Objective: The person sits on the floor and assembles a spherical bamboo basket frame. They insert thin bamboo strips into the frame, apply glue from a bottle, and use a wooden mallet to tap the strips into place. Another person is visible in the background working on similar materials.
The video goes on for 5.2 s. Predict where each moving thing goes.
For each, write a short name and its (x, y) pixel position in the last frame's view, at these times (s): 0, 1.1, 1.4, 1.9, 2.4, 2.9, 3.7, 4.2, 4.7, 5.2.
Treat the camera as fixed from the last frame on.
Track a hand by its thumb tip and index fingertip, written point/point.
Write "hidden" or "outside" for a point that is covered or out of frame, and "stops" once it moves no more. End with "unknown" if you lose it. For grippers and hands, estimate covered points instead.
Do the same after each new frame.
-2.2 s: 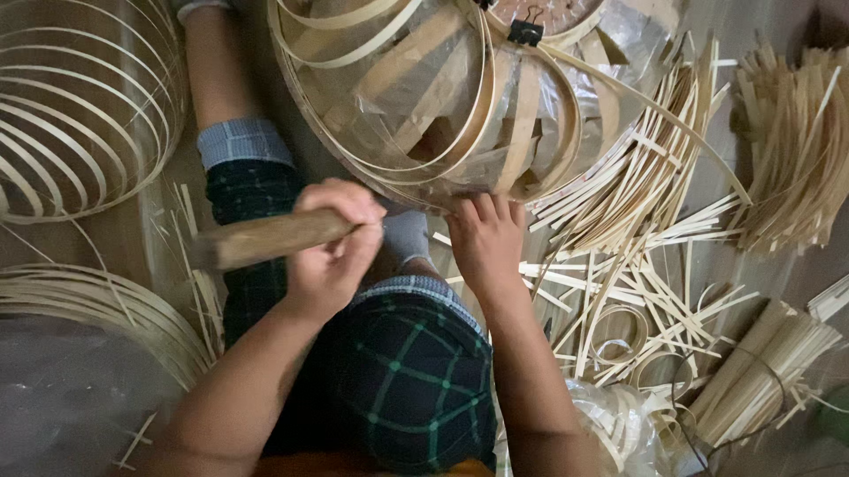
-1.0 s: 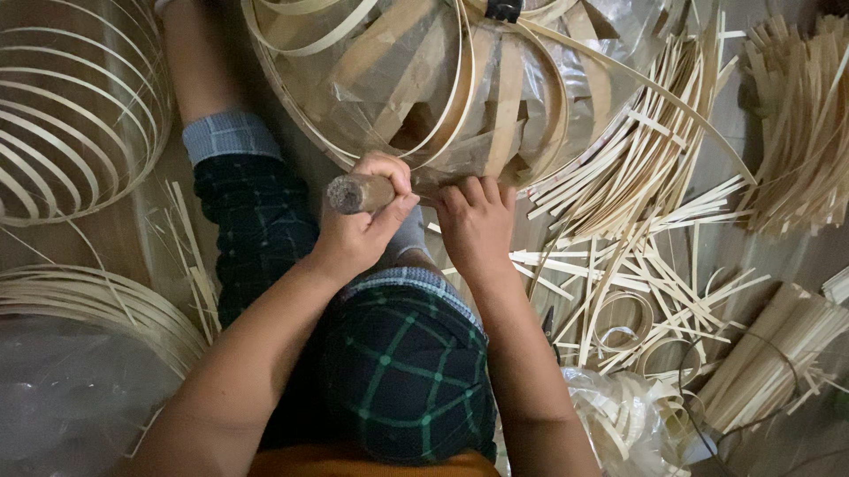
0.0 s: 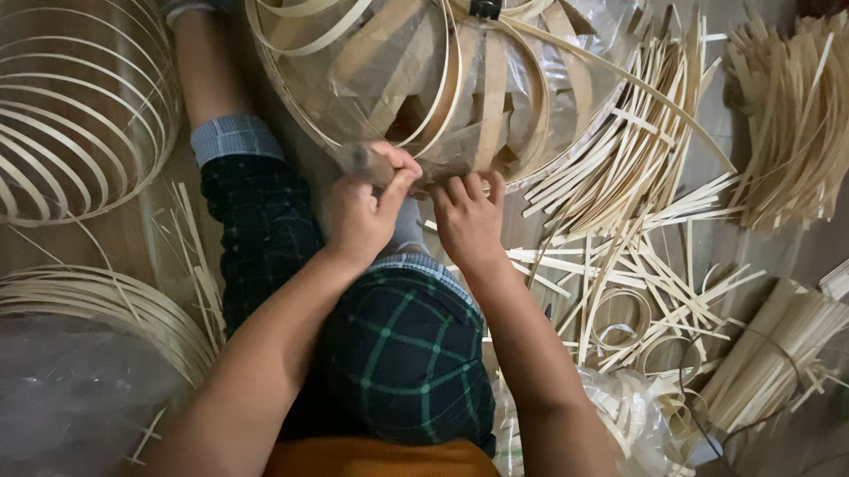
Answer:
wooden-handled knife: (371, 166) (404, 228) (389, 197) (375, 186) (425, 220) (401, 187) (402, 187) (506, 223) (644, 277) (605, 263)
round bamboo basket frame on plastic-covered mold: (444, 64) (456, 78) (466, 81) (464, 84) (450, 83) (448, 68) (443, 76) (444, 66) stops
left hand: (411, 169)/(413, 169) (462, 217)/(460, 200) (449, 194)/(444, 182) (441, 189)/(432, 173) (474, 221)/(470, 201) (453, 188)/(445, 183) (453, 190)/(447, 183) (479, 224)/(494, 177) (414, 224)/(452, 197) (408, 226)/(425, 187)
right hand: (440, 200)/(437, 192) (522, 198)/(522, 191) (506, 189)/(514, 185) (526, 191)/(534, 188) (518, 186)/(524, 179) (518, 186)/(522, 181) (514, 188)/(521, 185) (482, 223)/(515, 192) (626, 252)/(643, 240) (590, 249)/(601, 240)

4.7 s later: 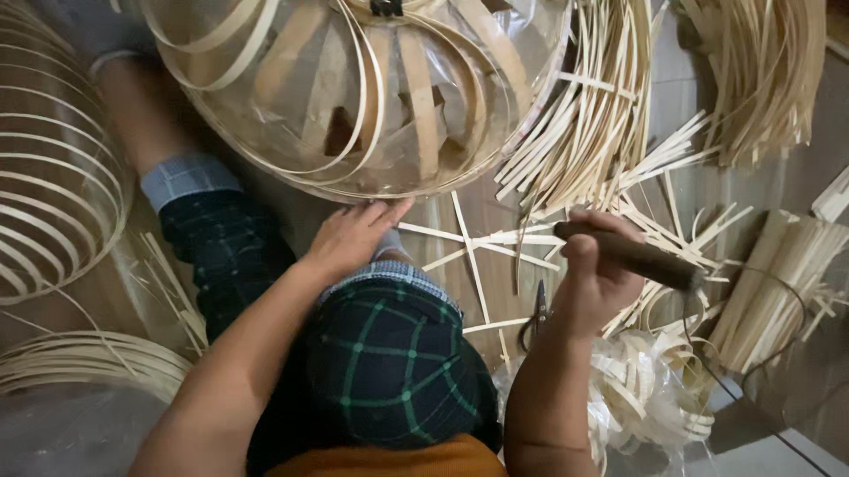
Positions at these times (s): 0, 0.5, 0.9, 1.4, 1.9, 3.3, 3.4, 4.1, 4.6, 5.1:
wooden-handled knife: (613, 252) (579, 239) (550, 223) (566, 107) (447, 232) hidden hidden (454, 280) stops
round bamboo basket frame on plastic-covered mold: (365, 69) (365, 64) (361, 56) outside (348, 34) (285, 18) stops
thin bamboo strip: hidden hidden hidden hidden hidden hidden hidden hidden (479, 249) (491, 236)
left hand: (378, 231)/(410, 197) (372, 234)/(380, 192) (376, 240)/(378, 195) (365, 244)/(341, 190) (227, 179)/(195, 141) (216, 245)/(217, 228) (220, 244)/(222, 227) (243, 250)/(244, 231) (239, 258)/(238, 239) (207, 255)/(211, 235)
right hand: (583, 235)/(601, 218) (557, 230)/(567, 217) (532, 213)/(543, 203) (539, 124)/(556, 87) (445, 244)/(437, 222) (436, 259)/(437, 232) (442, 248)/(445, 231) (509, 255)/(528, 251) (500, 267)/(512, 267) (509, 267)/(512, 271)

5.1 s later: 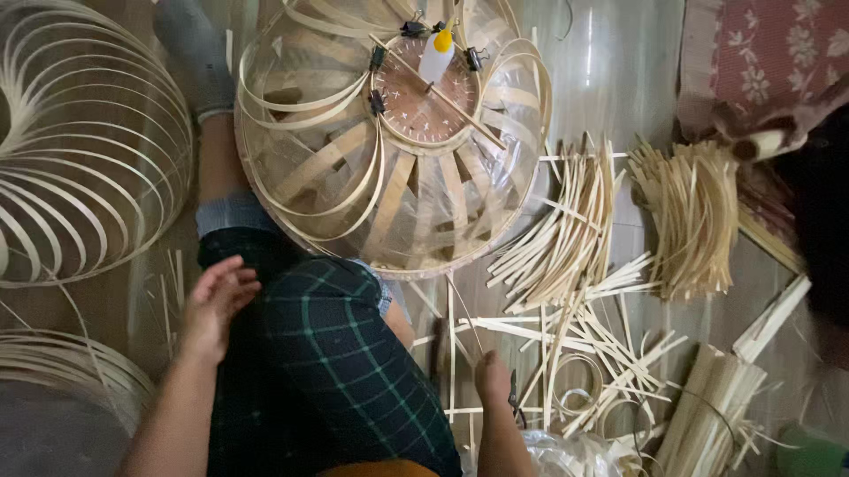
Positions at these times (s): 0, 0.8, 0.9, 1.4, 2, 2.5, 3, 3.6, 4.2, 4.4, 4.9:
thin bamboo strip: (467, 318) (520, 320) (481, 269) (519, 273) (440, 288) (424, 284) (425, 231) (429, 233) (433, 232) stops
thin bamboo strip: hidden hidden hidden (538, 276) (451, 282) (432, 299) (444, 236) (416, 225) (431, 241) (433, 237) (440, 234)
left hand: (233, 276)/(240, 262) (443, 242)/(447, 218) (448, 251)/(447, 218) (470, 289)/(484, 273) (439, 240)/(451, 227) (404, 210)/(406, 203) (387, 209)/(365, 174) (413, 219)/(410, 183) (411, 214)/(401, 181) (412, 212)/(404, 179) (416, 210)/(412, 179)
right hand: (480, 348)/(483, 354) (521, 350)/(514, 351) (494, 339)/(487, 336) (513, 327)/(503, 324) (452, 324)/(441, 325) (521, 348)/(520, 344) (439, 275)/(442, 255) (435, 258)/(444, 234) (444, 257)/(451, 236) stops

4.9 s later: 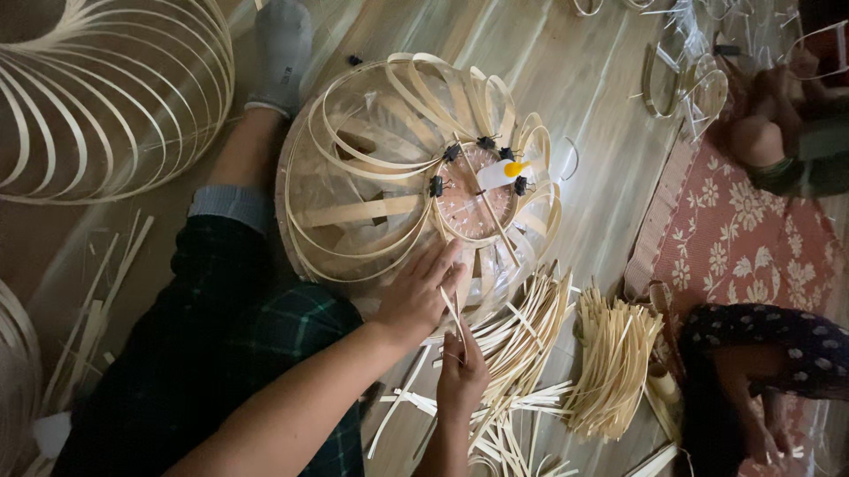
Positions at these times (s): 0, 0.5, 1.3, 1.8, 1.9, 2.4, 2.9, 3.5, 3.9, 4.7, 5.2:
thin bamboo strip: (456, 311) (456, 314) (456, 347) (459, 333) (459, 329) (459, 332) (459, 322) (457, 329) (454, 342) stops
thin bamboo strip: (452, 315) (450, 322) (493, 294) (485, 328) (481, 333) (462, 311) (446, 301) (462, 314) (480, 296) (477, 291) (478, 289)
left hand: (455, 292)/(462, 264) (455, 293)/(457, 274) stops
right hand: (449, 335)/(462, 318) (445, 340)/(457, 321) (496, 334)/(503, 323) (456, 347)/(468, 328) (470, 347)/(471, 329) (449, 343)/(457, 330) (450, 344)/(464, 326) (477, 346)/(466, 332) (492, 328)/(498, 317) (487, 317)/(491, 306) (489, 316)/(494, 306)

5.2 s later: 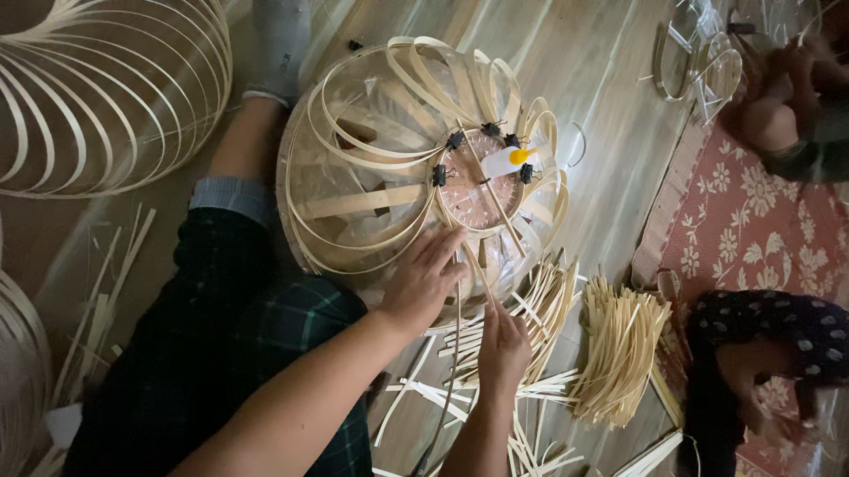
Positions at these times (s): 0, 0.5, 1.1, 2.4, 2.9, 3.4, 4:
white glue bottle with yellow cap: (504, 162) (504, 162) (518, 247) (481, 262) (477, 257) stops
thin bamboo strip: (483, 282) (486, 283) hidden (518, 380) (519, 370) (515, 367) (515, 363)
left hand: (457, 277)/(460, 268) (458, 278)/(463, 264) (455, 275)/(472, 256) (457, 278)/(464, 262) (459, 275)/(462, 257) stops
right hand: (494, 309)/(499, 299) (509, 271)/(524, 255) (504, 250)/(522, 234) (469, 262)/(496, 250) (463, 257)/(491, 245) (476, 260)/(498, 251) (467, 256)/(492, 247)

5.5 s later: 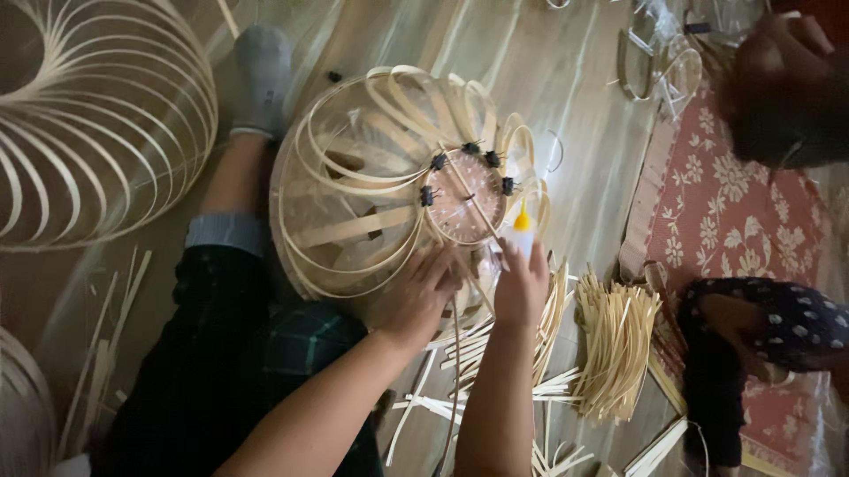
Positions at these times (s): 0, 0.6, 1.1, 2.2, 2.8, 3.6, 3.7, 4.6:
white glue bottle with yellow cap: (520, 236) (487, 174) (478, 169) stops
black binder clip: (508, 186) (506, 185) (504, 185) (448, 233) (431, 225) (442, 222) stops
thin bamboo strip: (458, 344) (452, 317) (456, 349) (454, 342) (453, 339) (455, 345) (456, 343) (447, 338)
left hand: (448, 292)/(456, 275) (439, 300)/(450, 288) (440, 295)/(447, 283) (447, 289)/(449, 280) (452, 286)/(455, 269) (455, 292)/(454, 288) (452, 292)/(454, 290) (453, 330)/(455, 323)
right hand: (512, 245)/(517, 226) (467, 178)/(493, 171) (503, 188)/(513, 187) (453, 236)/(461, 229) (432, 223)/(443, 218) (484, 347)/(482, 334) (478, 379)/(472, 371) (418, 414)/(435, 392)

